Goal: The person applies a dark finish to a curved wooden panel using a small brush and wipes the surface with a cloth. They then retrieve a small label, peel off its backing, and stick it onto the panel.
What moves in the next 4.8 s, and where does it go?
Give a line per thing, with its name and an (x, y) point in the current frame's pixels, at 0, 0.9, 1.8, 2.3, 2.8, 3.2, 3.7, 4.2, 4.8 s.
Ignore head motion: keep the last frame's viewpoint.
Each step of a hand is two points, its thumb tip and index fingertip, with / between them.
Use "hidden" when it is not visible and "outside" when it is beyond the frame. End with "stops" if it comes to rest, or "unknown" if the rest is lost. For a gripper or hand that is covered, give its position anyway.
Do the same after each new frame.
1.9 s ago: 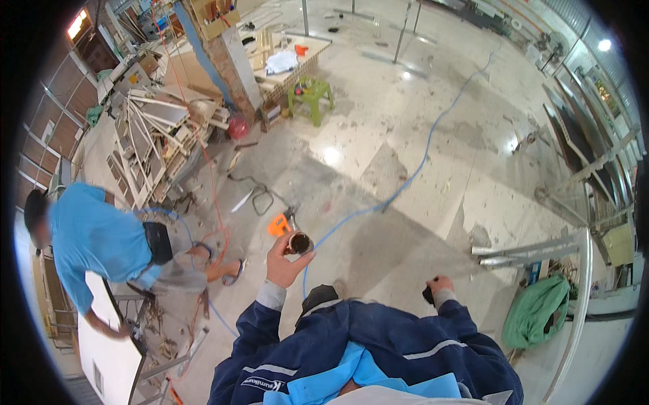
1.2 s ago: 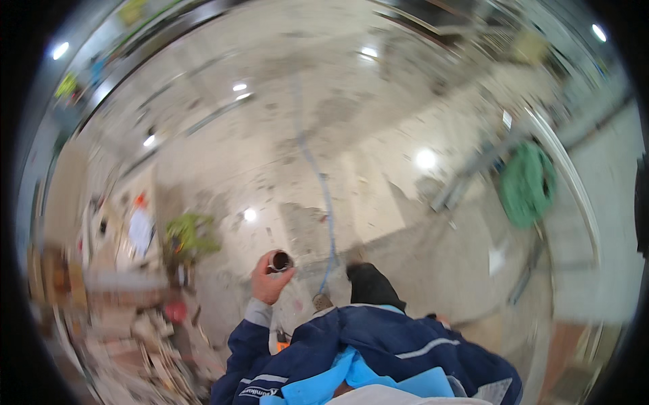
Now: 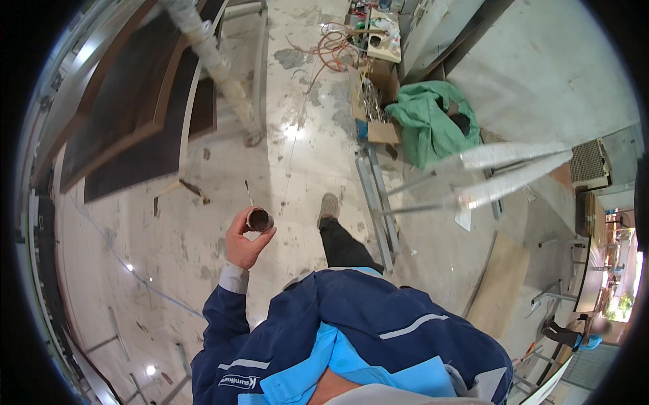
small cup of brown finish: (259, 220) (263, 14) outside outside outside outside outside outside outside
black cloth: hidden (347, 61) (383, 16) (383, 16) hidden hidden hidden hidden hidden
small thin brush: (248, 192) (262, 5) outside outside outside outside outside outside outside
left hand: (271, 231)/(260, 210) (270, 15)/(265, 12) outside outside outside outside outside outside outside
right hand: (394, 286)/(403, 288) (348, 35)/(352, 41) outside outside outside outside outside outside outside

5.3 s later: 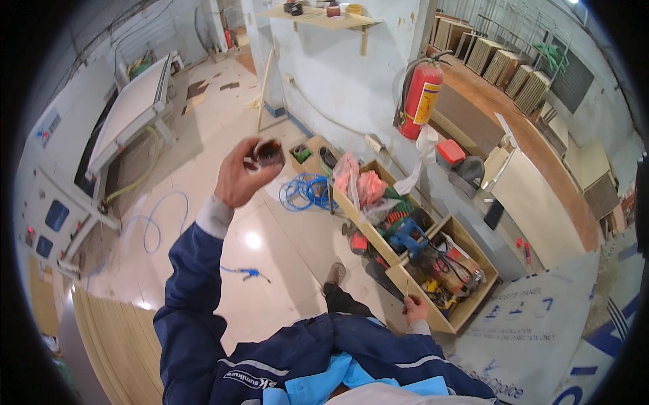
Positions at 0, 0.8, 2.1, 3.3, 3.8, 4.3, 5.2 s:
small cup of brown finish: (269, 154) (369, 11) (360, 7) hidden hidden hidden hidden
small thin brush: (408, 290) (410, 175) (415, 181) hidden hidden hidden hidden
left hand: (277, 168)/(268, 146) (372, 16)/(364, 16) (357, 41)/(378, 55) outside unknown
right hand: (406, 297)/(407, 297) (408, 178)/(409, 180) (408, 186)/(406, 191) outside unknown

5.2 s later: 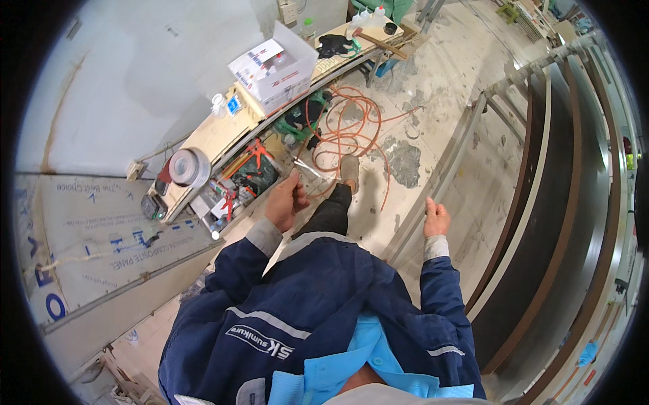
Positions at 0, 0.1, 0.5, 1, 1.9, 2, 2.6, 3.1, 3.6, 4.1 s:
small thin brush: (307, 168) (320, 152) (368, 78) hidden hidden hidden hidden hidden hidden hidden
white label sheet with clear film: (351, 30) (351, 30) (351, 30) (351, 30) (351, 30) (355, 28) (373, 23) (432, 19) outside outside
small label in clear packet: hidden hidden hidden hidden (292, 84) (293, 81) (304, 49) (370, 13) (453, 9) outside
left hand: (297, 173)/(303, 182) (313, 144)/(317, 151) (359, 70)/(360, 75) (303, 64)/(297, 67) (285, 83)/(283, 87) (286, 81)/(284, 85) (299, 50)/(291, 52) (382, 18)/(380, 19) (448, 5)/(447, 5) outside
right hand: (428, 201)/(427, 216) (442, 189)/(441, 205) (448, 220)/(449, 224) (466, 108)/(468, 113) (398, 35)/(400, 38) (385, 27)/(386, 28) (395, 19)/(392, 20) (441, 21)/(439, 22) outside (504, 1)/(503, 1)

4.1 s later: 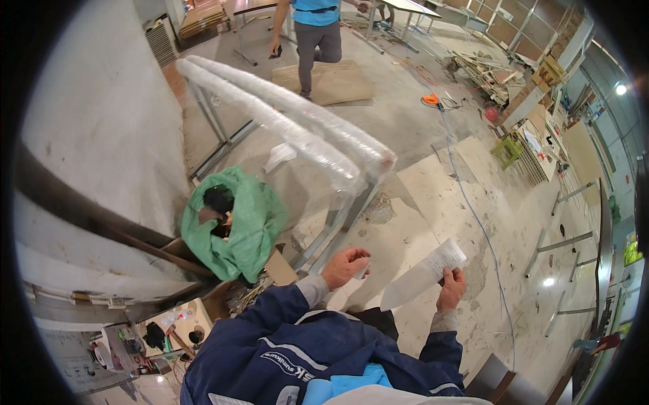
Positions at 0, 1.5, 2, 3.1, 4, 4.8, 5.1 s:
white label sheet with clear film: (423, 274) (407, 89) (385, 67) (266, 34) (212, 25) (233, 24) (230, 25)
left hand: (365, 259)/(368, 258) (407, 90)/(404, 93) (383, 60)/(380, 64) (259, 30)/(260, 33) (212, 25)/(213, 27) (194, 29)/(193, 32) (197, 27)/(197, 30)
right hand: (447, 268)/(446, 264) (411, 79)/(406, 83) (389, 59)/(381, 59) (264, 29)/(263, 32) (214, 24)/(214, 26) (242, 23)/(244, 24) (242, 23)/(245, 23)

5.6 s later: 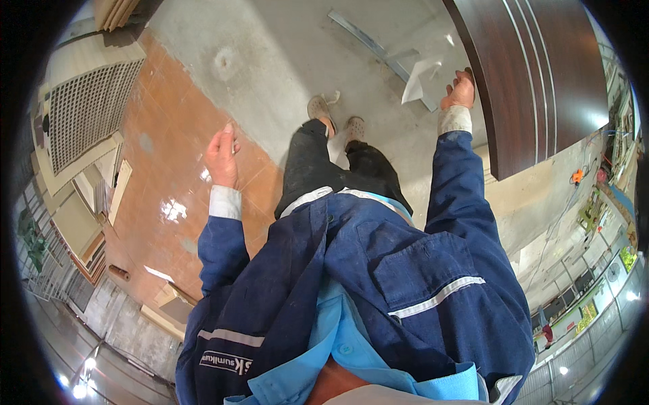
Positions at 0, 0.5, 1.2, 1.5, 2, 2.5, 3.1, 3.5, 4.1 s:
small label in clear packet: (234, 140) (255, 177) (268, 169) (271, 168) (277, 165) (278, 150) (291, 124) (454, 182) (527, 227)
scrap strip of masking tape: (333, 98) (333, 98) (333, 98) (333, 98) (333, 98) (335, 83) hidden hidden hidden
left hand: (226, 128)/(233, 129) (250, 162)/(253, 161) (256, 151)/(256, 150) (253, 157)/(251, 155) (283, 163)/(282, 158) (284, 153)/(283, 145) (300, 123)/(302, 121) (457, 180)/(460, 165) (543, 223)/(533, 218)
right hand: (457, 73)/(456, 71) (395, 140)/(397, 136) (389, 141)/(392, 138) (391, 141)/(392, 141) (363, 133)/(372, 132) (376, 118)/(379, 122) (336, 216)/(334, 217) (429, 227)/(417, 224) (534, 233)/(528, 228)

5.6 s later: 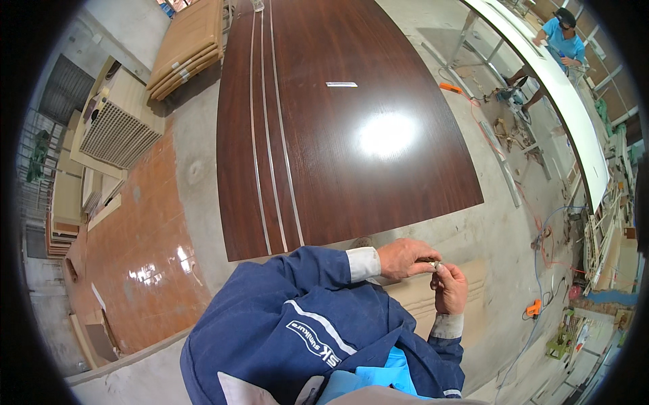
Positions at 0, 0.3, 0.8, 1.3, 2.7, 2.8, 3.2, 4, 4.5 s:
small label in clear packet: (435, 265) (444, 246) (481, 206) (488, 198) (479, 207) (478, 209) (480, 216) (480, 220) (484, 224)
left hand: (431, 270)/(436, 259) (444, 247)/(447, 239) (481, 208)/(480, 199) (487, 200)/(484, 194) (480, 205)/(478, 204) (481, 207)/(478, 204) (484, 212)/(480, 208) (485, 219)/(480, 209) (485, 219)/(482, 214)
right hand: (442, 267)/(437, 268) (454, 242)/(445, 244) (489, 202)/(479, 205) (495, 197)/(489, 196) (489, 208)/(480, 209) (487, 211)/(479, 212) (488, 214)/(481, 215) (488, 221)/(485, 220) (490, 221)/(485, 223)

